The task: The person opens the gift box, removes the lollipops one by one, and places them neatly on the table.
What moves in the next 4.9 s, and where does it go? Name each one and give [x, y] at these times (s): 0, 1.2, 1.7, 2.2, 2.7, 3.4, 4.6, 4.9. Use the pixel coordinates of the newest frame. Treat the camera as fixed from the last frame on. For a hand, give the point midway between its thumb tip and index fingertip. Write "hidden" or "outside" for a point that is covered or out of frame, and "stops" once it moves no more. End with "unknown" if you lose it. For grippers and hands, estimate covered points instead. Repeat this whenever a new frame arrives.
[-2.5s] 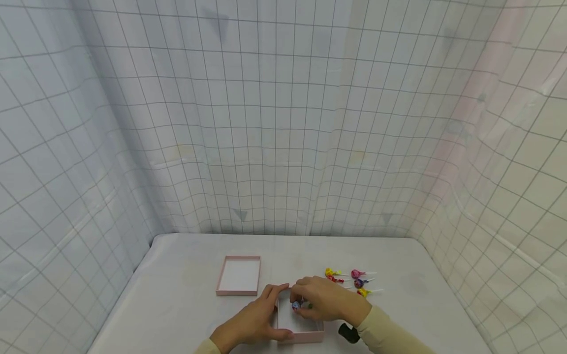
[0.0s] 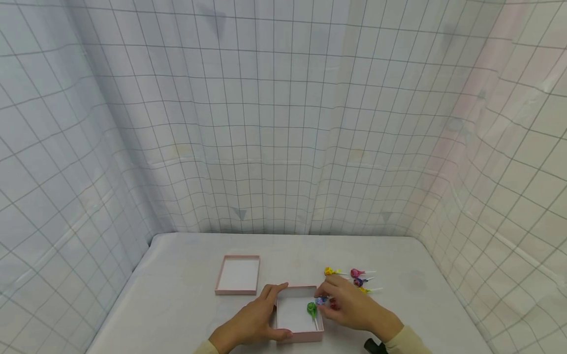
blue lollipop: [321, 301] [346, 298] [358, 300] [364, 302] [365, 301] [365, 301] hidden hidden
right hand: [309, 304] [334, 300] [346, 300] [352, 304] [352, 302] [353, 300] [313, 297] [301, 300]

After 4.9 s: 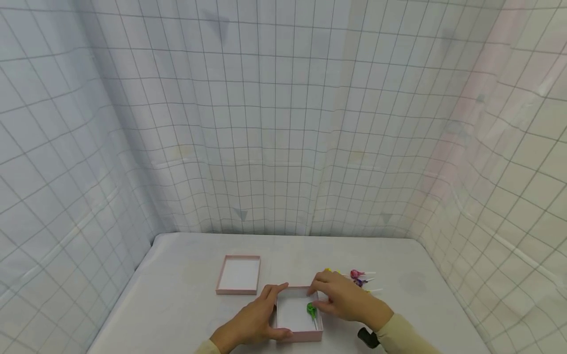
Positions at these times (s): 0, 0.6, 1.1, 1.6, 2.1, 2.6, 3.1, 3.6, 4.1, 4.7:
green lollipop: [312, 310] [311, 307] [304, 311] [295, 314] [293, 313] [295, 308] [298, 306] [300, 305] [308, 303] [319, 303]
right hand: [302, 300] [298, 309] [289, 317] [283, 320] [281, 318] [281, 314] [284, 313] [287, 312] [295, 309] [306, 307]

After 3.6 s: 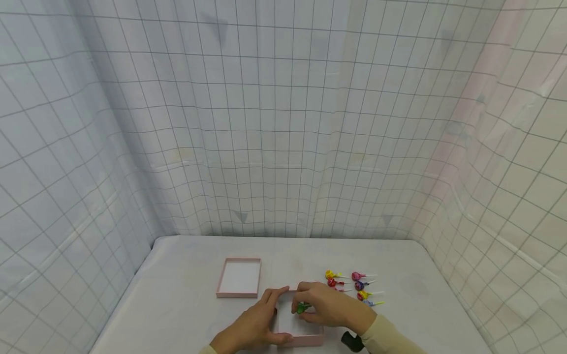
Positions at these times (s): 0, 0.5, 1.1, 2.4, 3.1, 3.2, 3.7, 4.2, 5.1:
green lollipop: [301, 309] [309, 306] [320, 306] [351, 308] [366, 312] stops
right hand: [288, 315] [295, 312] [307, 311] [337, 312] [352, 315] stops

